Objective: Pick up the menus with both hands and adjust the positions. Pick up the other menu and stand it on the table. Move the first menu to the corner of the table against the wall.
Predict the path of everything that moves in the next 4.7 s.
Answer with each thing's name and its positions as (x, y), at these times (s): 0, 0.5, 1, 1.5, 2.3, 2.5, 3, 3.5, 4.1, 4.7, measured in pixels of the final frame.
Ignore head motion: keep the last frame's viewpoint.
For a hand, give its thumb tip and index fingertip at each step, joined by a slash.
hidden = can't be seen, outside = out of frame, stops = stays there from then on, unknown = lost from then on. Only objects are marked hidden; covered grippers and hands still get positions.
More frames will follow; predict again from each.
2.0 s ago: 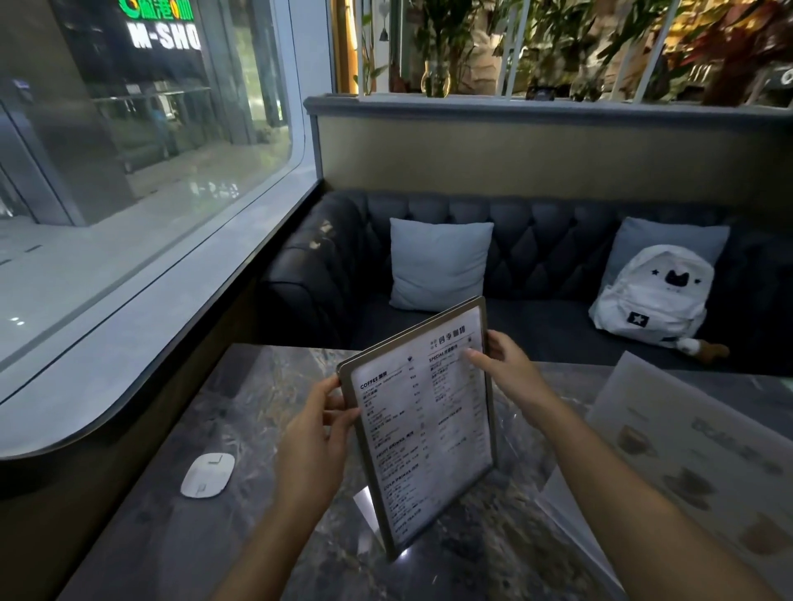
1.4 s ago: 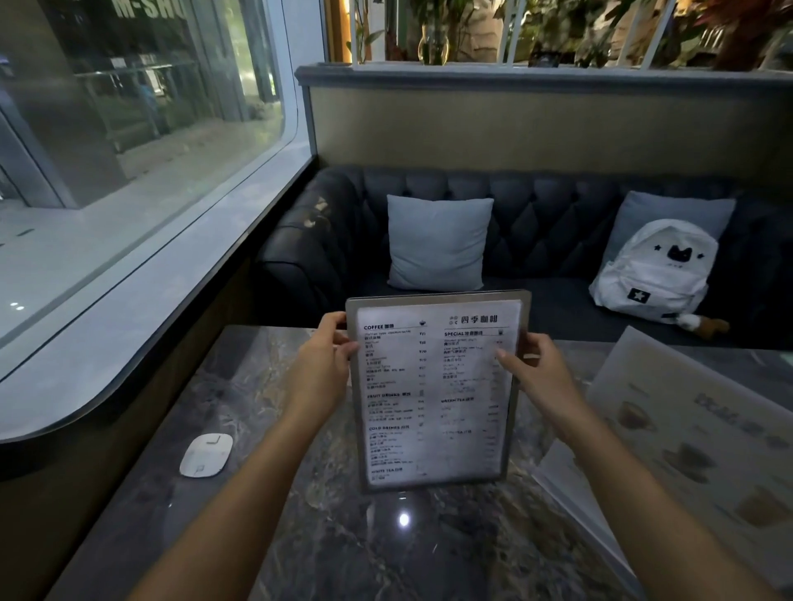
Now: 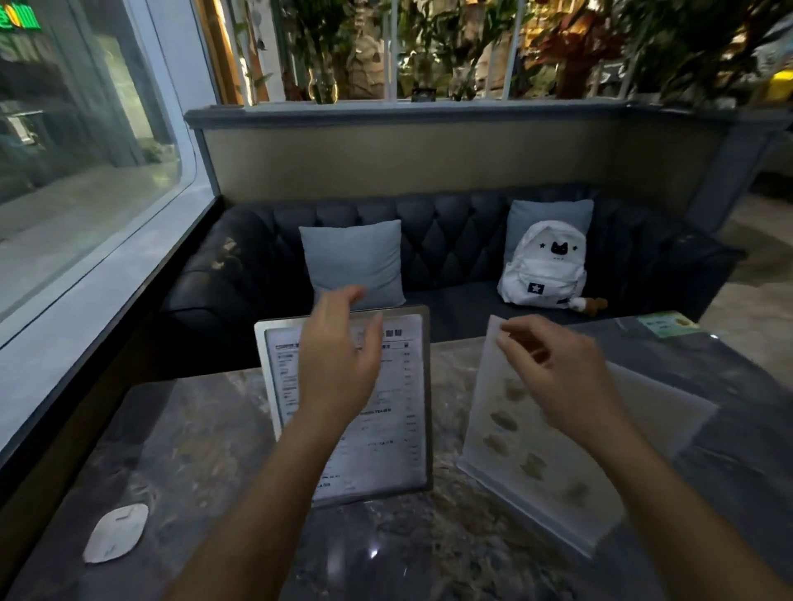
acrylic picture drinks menu: (564, 446) (562, 441) (552, 417) (544, 408) (544, 417) (547, 419) (537, 414) stops
left hand: (376, 312)/(361, 288) (527, 320)/(533, 307) (502, 331)/(524, 323) (499, 339)/(526, 323) (498, 349)/(517, 322) (502, 353)/(500, 322) (359, 316)/(350, 291) (288, 344)/(258, 299) (277, 407)/(285, 401) (266, 421)/(278, 421)
right hand: (498, 338)/(495, 329) (650, 392)/(633, 368) (647, 344)/(629, 330) (612, 323)/(605, 307) (609, 338)/(604, 309) (594, 340)/(588, 303) (443, 317)/(441, 277) (387, 343)/(405, 293) (408, 386)/(414, 384) (418, 388)/(409, 397)

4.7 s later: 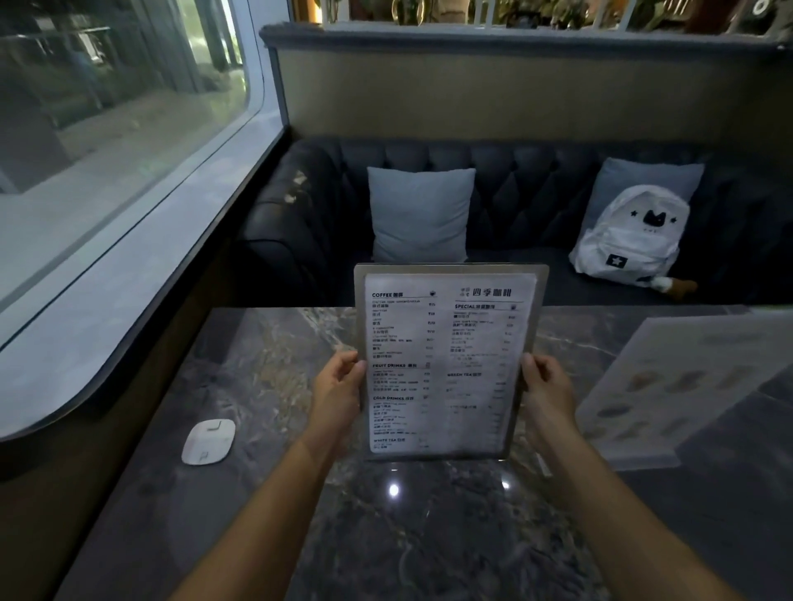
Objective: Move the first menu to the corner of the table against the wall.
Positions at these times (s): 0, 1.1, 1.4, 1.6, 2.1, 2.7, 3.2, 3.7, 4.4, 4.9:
metal-framed coffee text menu: (445, 364) outside outside outside outside outside outside outside outside outside
left hand: (362, 362)/(376, 364) outside outside outside outside outside outside outside outside outside
right hand: (523, 353)/(513, 361) (194, 513)/(183, 532) (155, 572)/(147, 584) (141, 576)/(132, 584) outside/(152, 599) outside outside/(217, 582) outside/(134, 597) outside/(102, 595) outside/(194, 584)

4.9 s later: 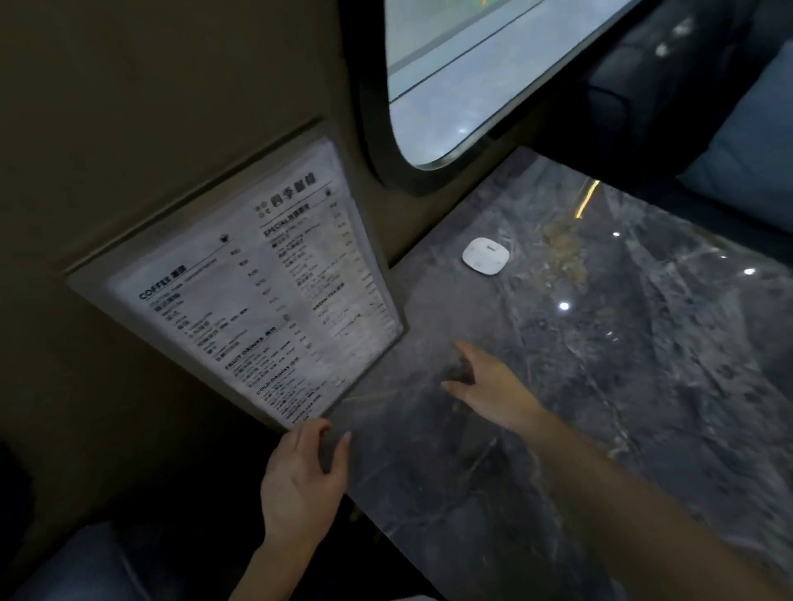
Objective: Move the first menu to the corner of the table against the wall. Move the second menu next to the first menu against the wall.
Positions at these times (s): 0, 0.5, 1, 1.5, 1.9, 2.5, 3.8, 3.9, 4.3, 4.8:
acrylic picture drinks menu: hidden outside outside outside outside outside (462, 203) (456, 200) (440, 186) (427, 181)
left hand: (349, 440)/(334, 432) (574, 435)/(561, 410) outside outside outside (733, 298)/(731, 314) (393, 180)/(389, 200) (387, 174)/(383, 191) (373, 156)/(373, 172) (369, 145)/(370, 144)
right hand: (438, 379)/(447, 343) (669, 484)/(680, 450) outside outside outside outside (515, 168)/(522, 173) (510, 163)/(516, 168) (485, 154)/(486, 162) (469, 146)/(466, 154)

